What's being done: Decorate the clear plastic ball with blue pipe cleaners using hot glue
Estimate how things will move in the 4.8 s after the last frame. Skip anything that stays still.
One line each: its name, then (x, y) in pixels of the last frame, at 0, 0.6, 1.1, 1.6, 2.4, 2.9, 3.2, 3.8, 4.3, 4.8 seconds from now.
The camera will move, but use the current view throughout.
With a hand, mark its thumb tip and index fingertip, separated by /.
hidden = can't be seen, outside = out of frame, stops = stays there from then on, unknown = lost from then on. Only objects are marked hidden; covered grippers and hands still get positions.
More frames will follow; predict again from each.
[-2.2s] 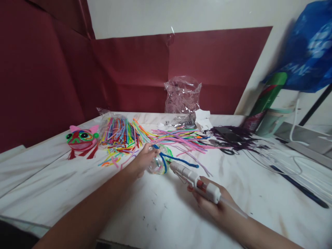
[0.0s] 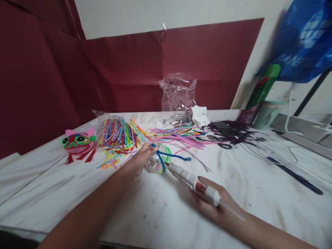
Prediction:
blue pipe cleaner: (162, 155) (163, 156) (164, 156) (164, 156) (161, 154) (160, 154) (159, 153) (160, 155) (163, 156) (167, 162)
white hot glue gun: (197, 185) (198, 182) (199, 186) (199, 186) (196, 185) (197, 189) (196, 189) (216, 173) (230, 181) (230, 181)
left hand: (158, 148)/(155, 148) (160, 150)/(157, 146) (160, 150)/(158, 148) (160, 150)/(157, 148) (157, 148)/(154, 149) (157, 147)/(153, 150) (156, 146)/(153, 150) (156, 149)/(153, 150) (159, 150)/(156, 146) (163, 156)/(159, 146)
right hand: (194, 192)/(201, 199) (192, 189)/(199, 195) (196, 194)/(203, 201) (196, 192)/(204, 199) (195, 192)/(202, 200) (195, 194)/(203, 202) (194, 194)/(203, 202) (218, 180)/(219, 182) (240, 185)/(229, 171) (177, 171)/(173, 168)

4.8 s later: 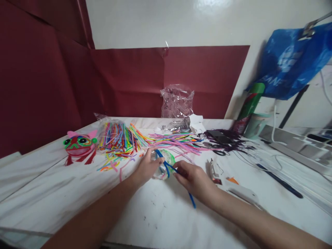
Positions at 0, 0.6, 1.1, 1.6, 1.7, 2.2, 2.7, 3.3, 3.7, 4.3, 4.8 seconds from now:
left hand: (164, 159)/(160, 150) (162, 157)/(160, 154) (167, 159)/(161, 151) (166, 156)/(162, 156) (166, 156)/(162, 156) (164, 157)/(159, 155) (164, 157)/(160, 157) (168, 166)/(159, 151) (167, 162)/(159, 152) (167, 161)/(159, 153) (160, 150)/(162, 151)
right hand: (177, 173)/(173, 171) (174, 175)/(169, 176) (175, 176)/(170, 174) (175, 175)/(170, 176) (175, 175)/(170, 176) (176, 173)/(172, 174) (176, 175)/(168, 173) (175, 174)/(167, 173) (176, 171)/(171, 172) (175, 173)/(172, 169) (186, 163)/(183, 162)

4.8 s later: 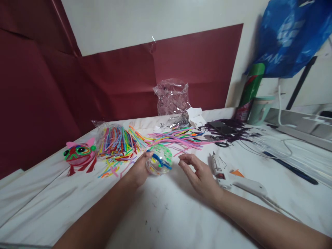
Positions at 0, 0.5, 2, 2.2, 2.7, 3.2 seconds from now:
blue pipe cleaner: (161, 162) (160, 169) (165, 162) (161, 160) (160, 157) (162, 160)
white hot glue gun: (228, 179) (228, 179) (228, 179) (226, 178) (221, 175) (237, 197)
left hand: (155, 152)/(158, 152) (155, 156)/(163, 150) (162, 158)/(158, 154) (158, 155)/(154, 152) (156, 154)/(152, 151) (158, 156)/(154, 149)
right hand: (182, 162)/(180, 161) (178, 175)/(173, 176) (180, 162)/(177, 155) (190, 151)/(186, 148) (238, 186)/(228, 179) (234, 215)/(229, 211)

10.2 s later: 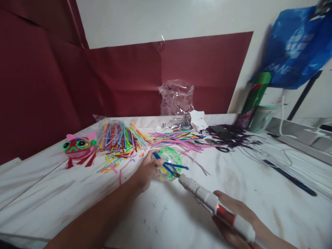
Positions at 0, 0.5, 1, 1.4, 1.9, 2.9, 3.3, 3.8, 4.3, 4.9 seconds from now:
clear plastic ball with colorful filling: (168, 164) (166, 162) (168, 163) (168, 163) (168, 162) (165, 162) (165, 162) (165, 162) (165, 162) (160, 155)
blue pipe cleaner: (168, 165) (166, 162) (170, 167) (168, 167) (168, 167) (166, 165) (164, 163) (164, 163) (165, 164) (161, 162)
white hot glue gun: (221, 193) (224, 188) (228, 192) (234, 197) (234, 197) (234, 197) (234, 197) (234, 197) (234, 197) (221, 191)
left hand: (165, 160)/(161, 152) (163, 157)/(159, 150) (165, 161)/(159, 149) (164, 160)/(160, 149) (166, 162)/(160, 147) (157, 152)/(163, 152) (160, 155)/(161, 149) (160, 155)/(163, 151) (162, 157)/(161, 148) (147, 148)/(154, 142)

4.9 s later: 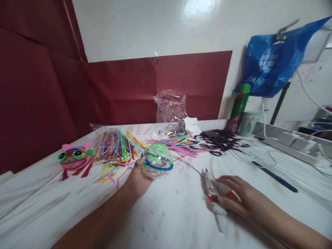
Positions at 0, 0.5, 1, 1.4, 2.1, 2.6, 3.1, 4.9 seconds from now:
clear plastic ball with colorful filling: (157, 161) (155, 159) (161, 164) (164, 166) stops
white hot glue gun: (215, 193) (218, 196) (225, 198) (211, 203) (205, 202) (206, 203) (207, 203) (211, 205)
left hand: (145, 154)/(152, 149) (140, 152)/(149, 146) (150, 156)/(156, 151) (155, 159)/(160, 153) (157, 162)/(157, 161) (158, 162)/(158, 162) (159, 162)/(158, 162) (157, 161)/(159, 159)
right hand: (219, 196)/(214, 184) (240, 207)/(222, 196) (229, 214)/(217, 204) (210, 217)/(196, 206) (203, 214)/(203, 219) (204, 213)/(205, 222) (205, 216)/(208, 225) (210, 206)/(204, 211)

